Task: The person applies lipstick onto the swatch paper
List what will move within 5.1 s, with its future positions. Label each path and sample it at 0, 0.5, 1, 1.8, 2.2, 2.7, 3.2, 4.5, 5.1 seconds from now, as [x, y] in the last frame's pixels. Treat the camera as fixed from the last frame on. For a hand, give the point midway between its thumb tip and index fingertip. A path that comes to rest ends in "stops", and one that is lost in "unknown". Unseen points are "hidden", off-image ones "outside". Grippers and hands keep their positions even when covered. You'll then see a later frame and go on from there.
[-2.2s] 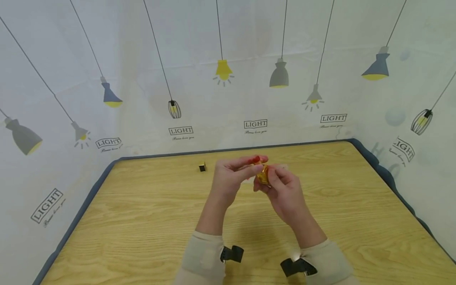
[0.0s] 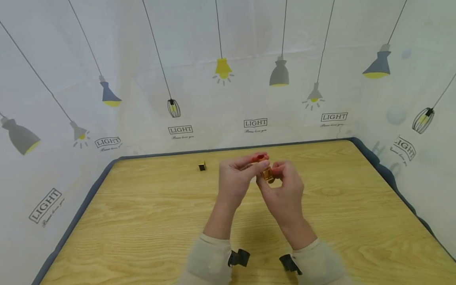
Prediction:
gold lipstick tube: [266, 171] [259, 165] [263, 165] [269, 167] [266, 165] [268, 164] [264, 164] [263, 167] [256, 161]
black and gold lipstick cap: [202, 166] [202, 166] [202, 166] [209, 157] [212, 153] [230, 153] [240, 164] [248, 162] [242, 156]
left hand: [265, 157] [261, 157] [253, 153] [206, 162] [212, 150] [226, 153] [236, 163] [242, 159] [237, 152]
right hand: [261, 172] [256, 172] [260, 170] [266, 171] [266, 170] [267, 164] [265, 163] [259, 162] [248, 162]

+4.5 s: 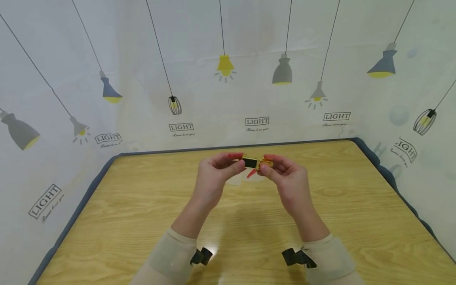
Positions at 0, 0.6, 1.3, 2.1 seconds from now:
gold lipstick tube: [265, 166] [258, 160] [227, 155] hidden
black and gold lipstick cap: [250, 162] [244, 155] [224, 147] hidden
left hand: [244, 158] [239, 151] [222, 143] unknown
right hand: [260, 161] [250, 161] [227, 156] unknown

